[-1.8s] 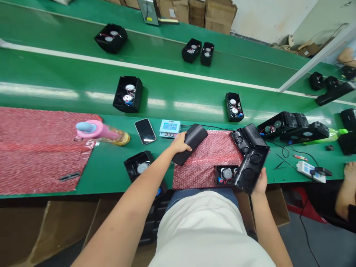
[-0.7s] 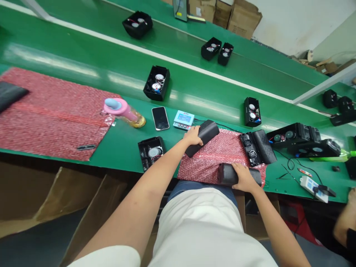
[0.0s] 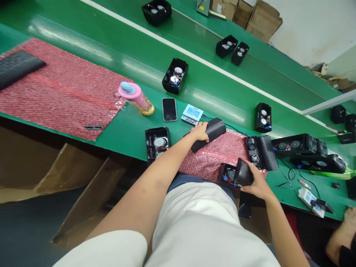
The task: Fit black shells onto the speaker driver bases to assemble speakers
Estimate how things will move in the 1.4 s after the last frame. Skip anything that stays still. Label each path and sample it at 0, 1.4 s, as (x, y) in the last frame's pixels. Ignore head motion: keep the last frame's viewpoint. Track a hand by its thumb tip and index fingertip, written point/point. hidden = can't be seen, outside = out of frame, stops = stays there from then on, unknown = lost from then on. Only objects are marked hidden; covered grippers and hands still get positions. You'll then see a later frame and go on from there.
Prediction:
right hand: (241, 188)/(245, 162) (234, 185)/(233, 166)

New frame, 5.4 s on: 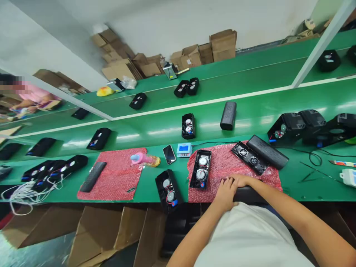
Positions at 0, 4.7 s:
speaker driver base: (189, 126) (212, 144)
left hand: (238, 205)/(237, 179) (235, 191)/(234, 188)
right hand: (228, 180)/(229, 177) (207, 139)/(214, 141)

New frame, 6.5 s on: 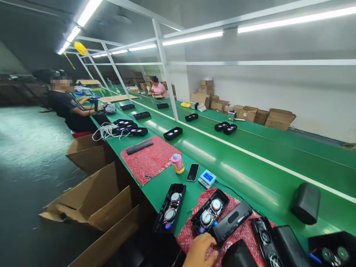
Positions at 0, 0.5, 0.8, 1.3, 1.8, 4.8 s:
black curved speaker shell: hidden (274, 182) (264, 180) (270, 182) stops
black curved speaker shell: (267, 243) (267, 243) (269, 242) (272, 240) outside outside
speaker driver base: (232, 222) (236, 215) (236, 217) (235, 222) (233, 223) hidden
left hand: (214, 257)/(216, 250) (227, 235)/(225, 216) unknown

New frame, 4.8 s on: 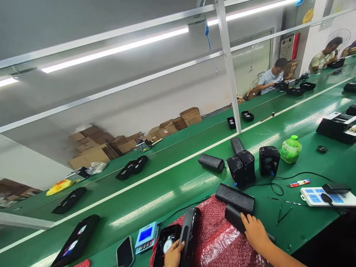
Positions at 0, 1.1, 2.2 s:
black curved speaker shell: (242, 222) (256, 212) (256, 212)
right hand: (250, 234)/(241, 215) (269, 208)/(239, 216) (267, 212)/(266, 214)

